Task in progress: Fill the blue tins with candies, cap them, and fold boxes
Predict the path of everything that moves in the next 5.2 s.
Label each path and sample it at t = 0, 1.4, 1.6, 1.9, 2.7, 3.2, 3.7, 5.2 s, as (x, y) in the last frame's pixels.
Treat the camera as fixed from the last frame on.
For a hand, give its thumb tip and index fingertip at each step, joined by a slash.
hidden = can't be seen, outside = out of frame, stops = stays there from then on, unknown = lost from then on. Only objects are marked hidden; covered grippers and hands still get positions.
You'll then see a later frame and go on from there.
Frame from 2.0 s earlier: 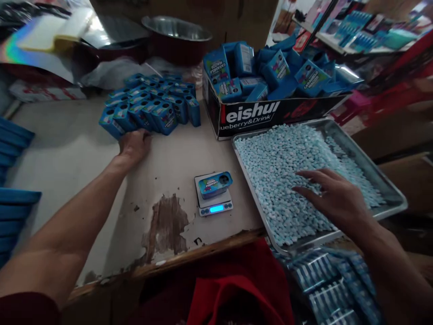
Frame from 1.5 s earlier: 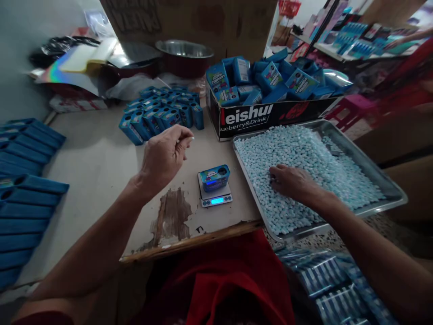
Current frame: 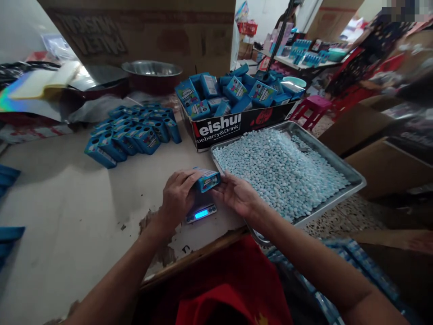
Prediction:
blue candy tin: (206, 181) (172, 182) (86, 181) outside outside hidden hidden hidden
blue candy tin: (146, 140) (146, 140) (146, 140) (146, 140) (122, 155) (201, 192) stops
left hand: (194, 185)/(203, 175) (169, 187)/(159, 174) (96, 184)/(84, 167) outside outside unknown
right hand: (222, 175)/(219, 175) (241, 165)/(237, 158) (218, 182)/(214, 176) (143, 149)/(140, 146) (109, 155)/(116, 150) (197, 194)/(203, 190) (250, 181)/(244, 179) (194, 168)/(196, 165)

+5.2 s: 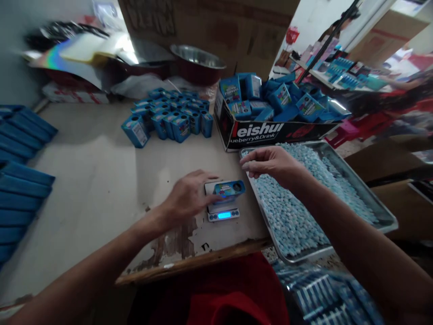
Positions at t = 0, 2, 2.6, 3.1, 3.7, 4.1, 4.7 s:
left hand: (224, 196)/(220, 178) (156, 223)/(167, 208) (176, 201)/(183, 187) (195, 199)/(197, 185) (188, 192)/(189, 179) (206, 188)/(205, 172) (222, 202)/(220, 170)
right hand: (241, 168)/(239, 165) (258, 183)/(258, 188) (233, 183)/(235, 181) (232, 179)/(228, 185) (259, 175)/(251, 177) (280, 201)/(274, 198) (269, 190)/(264, 187)

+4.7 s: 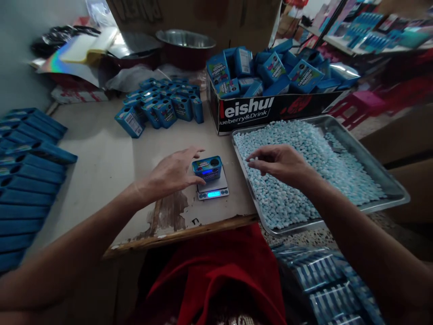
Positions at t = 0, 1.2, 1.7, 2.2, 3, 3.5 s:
left hand: (205, 179)/(204, 150) (191, 169)/(191, 151) (192, 171)/(191, 154) (186, 174)/(187, 158) (198, 183)/(204, 150) (187, 189)/(192, 157)
right hand: (248, 165)/(247, 164) (266, 179)/(263, 177) (251, 164)/(248, 162) (213, 159)/(207, 161) (197, 114)/(200, 116) (187, 106)/(196, 101)

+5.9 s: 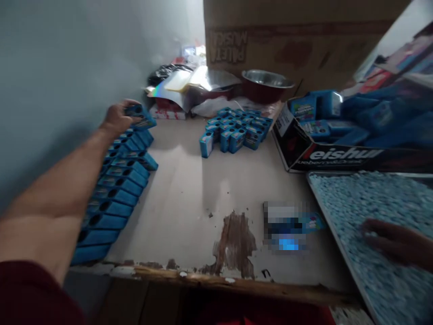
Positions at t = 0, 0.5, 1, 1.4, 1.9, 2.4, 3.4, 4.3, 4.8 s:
blue candy tin: (140, 114) (158, 141) hidden hidden hidden hidden hidden hidden hidden
blue candy tin: (299, 224) (299, 224) (301, 220) (375, 207) (387, 215) (389, 210) (298, 215) stops
handful of pale blue candies: hidden (393, 229) (422, 249) outside outside hidden hidden hidden hidden

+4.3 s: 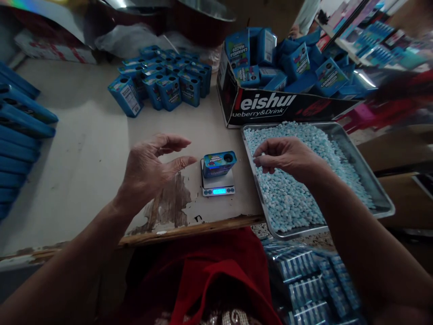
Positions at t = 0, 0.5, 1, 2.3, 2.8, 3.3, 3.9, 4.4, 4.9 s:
blue candy tin: (219, 163) (219, 163) (219, 163) (221, 162) outside outside outside hidden hidden
blue candy tin: (126, 96) (126, 96) (126, 96) (126, 96) (126, 96) (126, 96) (117, 98) (218, 166) (220, 167)
left hand: (198, 159)/(189, 145) (192, 167)/(185, 155) (190, 169)/(185, 155) (219, 169)/(219, 156) outside unknown
right hand: (254, 160)/(256, 160) (233, 156)/(234, 155) (229, 158)/(222, 145) (239, 134)/(234, 134) (165, 109)/(161, 106) (130, 85)/(122, 76) (118, 92)/(130, 96) (224, 173)/(231, 177) (284, 185)/(273, 180)

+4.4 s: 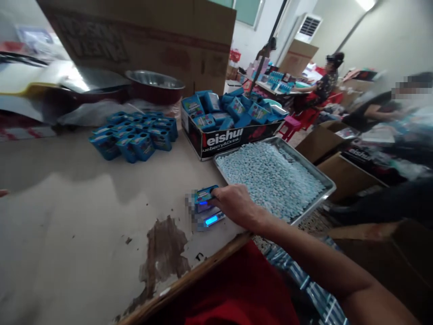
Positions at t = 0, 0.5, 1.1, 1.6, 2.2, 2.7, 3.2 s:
few pale blue candies: hidden (254, 193) (256, 183) (225, 185) (240, 168) (231, 174) (229, 177)
right hand: (211, 203)/(218, 204) (262, 195)/(252, 193) (253, 186)/(252, 185) (223, 189)/(220, 190) (233, 160)/(234, 165) (229, 169)/(225, 171) (226, 179)/(223, 178)

